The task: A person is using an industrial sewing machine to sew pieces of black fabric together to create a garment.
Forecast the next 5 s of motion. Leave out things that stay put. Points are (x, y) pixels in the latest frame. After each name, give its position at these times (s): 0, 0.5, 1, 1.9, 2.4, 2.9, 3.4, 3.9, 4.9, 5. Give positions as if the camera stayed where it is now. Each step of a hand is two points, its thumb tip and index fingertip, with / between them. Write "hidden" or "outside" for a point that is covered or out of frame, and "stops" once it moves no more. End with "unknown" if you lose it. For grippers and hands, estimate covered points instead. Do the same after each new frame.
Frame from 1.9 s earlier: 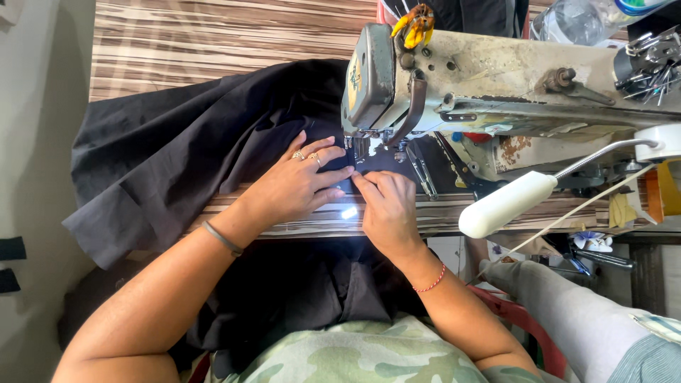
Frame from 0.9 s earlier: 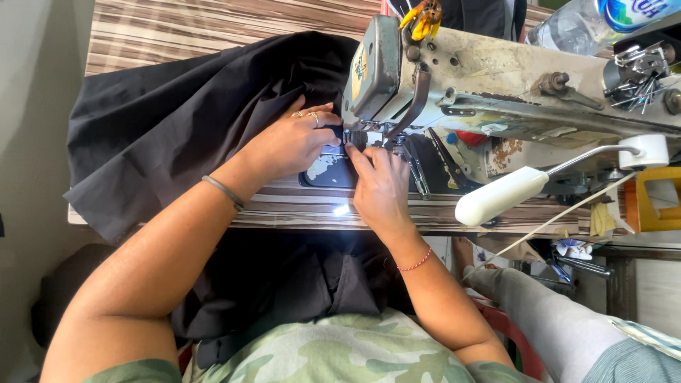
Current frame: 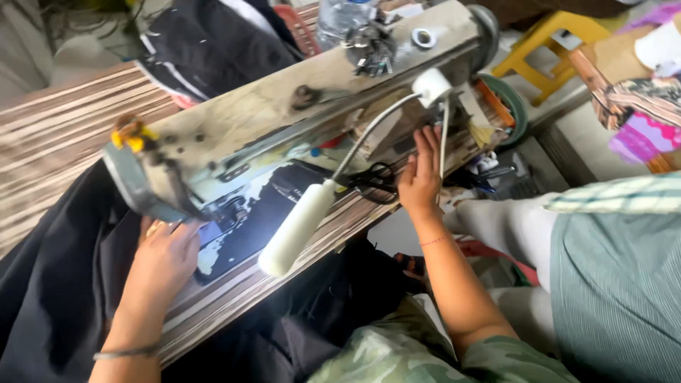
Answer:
black fabric garment: (69, 282) (68, 254) (58, 261) (40, 296) (14, 313) (37, 378) outside outside outside outside
metal thread snips: (289, 191) (289, 191) (289, 191) (289, 191) (289, 191) (289, 191) (257, 213) (204, 271) (261, 194) (270, 185)
left hand: (187, 234)/(203, 224) (178, 223)/(194, 205) (191, 219)/(175, 235) (191, 214)/(190, 183) (176, 210)/(157, 180) (179, 277)/(151, 250) (194, 300)/(179, 297) (187, 304)/(178, 307) (188, 338)/(188, 336) (168, 351)/(180, 339)

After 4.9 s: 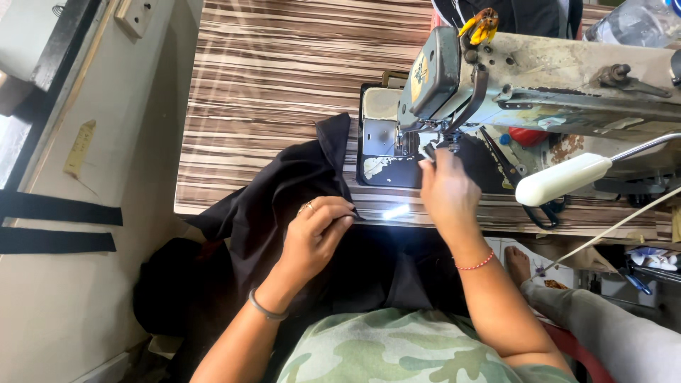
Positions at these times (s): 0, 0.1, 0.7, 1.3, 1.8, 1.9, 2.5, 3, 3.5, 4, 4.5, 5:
black fabric garment: (271, 213) (272, 218) (361, 256) (372, 247) (355, 269) (368, 274) (392, 261) (382, 253) (376, 259) stops
metal thread snips: (432, 154) (442, 152) (463, 164) (463, 164) (463, 164) (463, 164) (463, 163) (416, 204) (409, 222) (408, 223) (408, 224) (419, 219)
left hand: (351, 214)/(351, 213) (340, 211)/(349, 210) (387, 227)/(383, 196) (411, 179)/(404, 184) (390, 240)/(375, 226) (395, 247)/(390, 220) (410, 212)/(398, 206) (394, 206)/(391, 187) (397, 205)/(393, 188) (400, 208)/(393, 192) stops
right hand: (422, 163)/(435, 161) (439, 163)/(452, 158) (417, 217)/(410, 221) (411, 207)/(412, 199) (403, 226)/(401, 231) (409, 236)/(408, 239) (473, 177)/(484, 171) (440, 204)/(432, 201) (411, 222)/(413, 224) (411, 226)/(418, 224) (411, 225)/(417, 225) (402, 223)/(410, 196)

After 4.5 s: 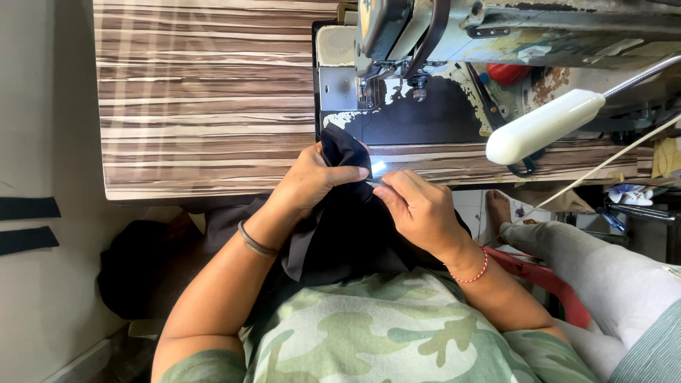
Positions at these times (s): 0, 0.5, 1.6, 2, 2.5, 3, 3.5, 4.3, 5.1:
black fabric garment: (340, 229) (343, 226) (342, 227) (342, 229) (344, 231) (343, 238) (342, 242) (359, 253) (362, 248)
metal thread snips: (377, 184) (387, 177) (374, 180) (371, 180) (389, 186) (405, 189) (401, 171) (442, 128) (442, 128)
left hand: (366, 172)/(356, 154) (365, 167)/(356, 152) (354, 158)/(349, 148) (358, 158)/(352, 149) (353, 155)/(351, 150) (361, 197)/(355, 183) (356, 202)/(341, 189) (338, 237)/(359, 231) (365, 227)/(360, 202)
right hand: (376, 187)/(384, 186) (367, 185)/(374, 154) (374, 187)/(386, 185) (370, 185)/(382, 183) (373, 191)/(376, 184) (381, 193)/(385, 191) (392, 168)/(387, 154) (363, 220)/(354, 219) (372, 178)/(374, 182)

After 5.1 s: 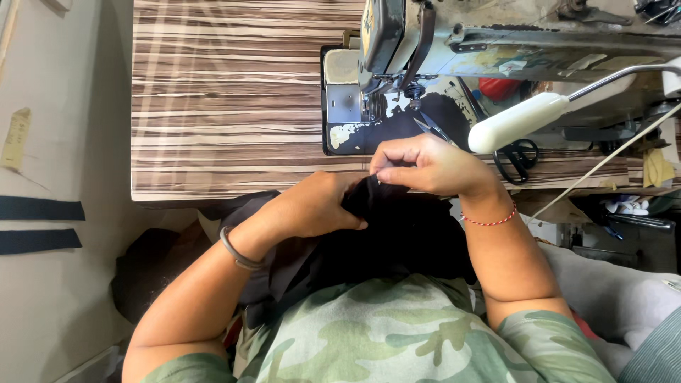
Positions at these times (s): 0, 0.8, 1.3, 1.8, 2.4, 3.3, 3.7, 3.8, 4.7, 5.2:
black fabric garment: (367, 243) (279, 256) (325, 225) (286, 254) (327, 254) (325, 168) (333, 177) (338, 174) (297, 143) (272, 151)
left hand: (370, 223)/(366, 201) (158, 236)/(161, 263) (151, 188)/(166, 174) (178, 276)/(190, 243) (155, 268)/(194, 301) (233, 100)/(234, 78) (335, 174)/(335, 136) (335, 168)/(336, 124) (335, 157)/(330, 111) (322, 172)/(313, 123)
right hand: (377, 178)/(378, 181) (407, 235)/(410, 232) (529, 219)/(540, 209) (507, 169)/(515, 150) (548, 231)/(490, 234) (400, 140)/(389, 128) (385, 137)/(360, 125) (389, 134)/(364, 118) (392, 148)/(395, 134) (403, 131)/(409, 130)

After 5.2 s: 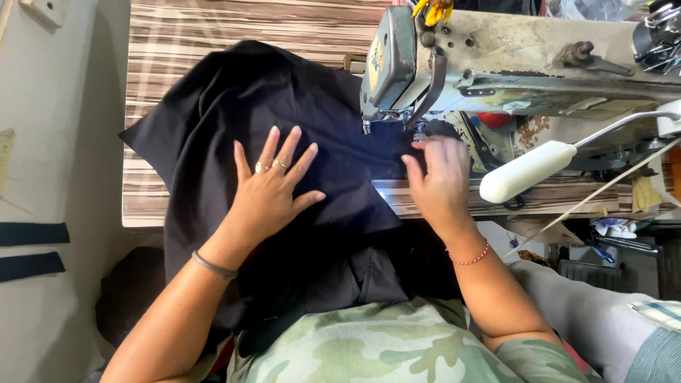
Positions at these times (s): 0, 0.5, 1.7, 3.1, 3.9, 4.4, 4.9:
black fabric garment: (271, 176) (264, 167) (257, 157) stops
left hand: (322, 197)/(313, 148) (343, 204)/(336, 158) (347, 208)/(339, 170) (337, 173)/(342, 165) (335, 175)/(348, 164) (338, 181)/(341, 161) (337, 180)/(345, 162)
right hand: (405, 157)/(411, 156) (383, 179)/(383, 185) (393, 154)/(396, 138) (381, 163)/(373, 159) (377, 171)/(364, 163) (368, 176)/(356, 160) (367, 177)/(356, 159)

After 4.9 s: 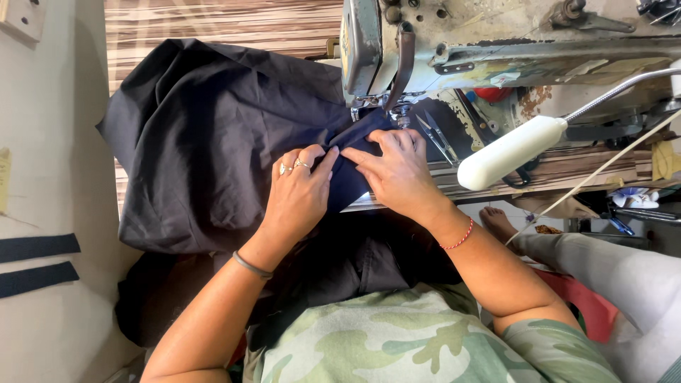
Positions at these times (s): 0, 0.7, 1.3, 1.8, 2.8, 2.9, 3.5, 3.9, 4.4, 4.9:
black fabric garment: (245, 160) (245, 161) (251, 208) (254, 205) (259, 205) (259, 204) (259, 211) (263, 219) (248, 192) (265, 187)
left hand: (326, 172)/(333, 152) (325, 172)/(335, 153) (340, 204)/(331, 202) (326, 156)/(289, 103) (335, 146)/(339, 127) (339, 140)/(340, 124) (353, 164)/(341, 122) (356, 179)/(348, 135) (357, 160)/(349, 134) (364, 134)/(363, 111)
right hand: (357, 166)/(344, 148) (374, 124)/(391, 126) (358, 154)/(360, 133) (342, 214)/(323, 197) (352, 182)/(349, 185) (359, 180)/(353, 185) (368, 179)/(356, 185) (373, 154)/(373, 138) (371, 122)/(367, 113) (363, 121)/(364, 121)

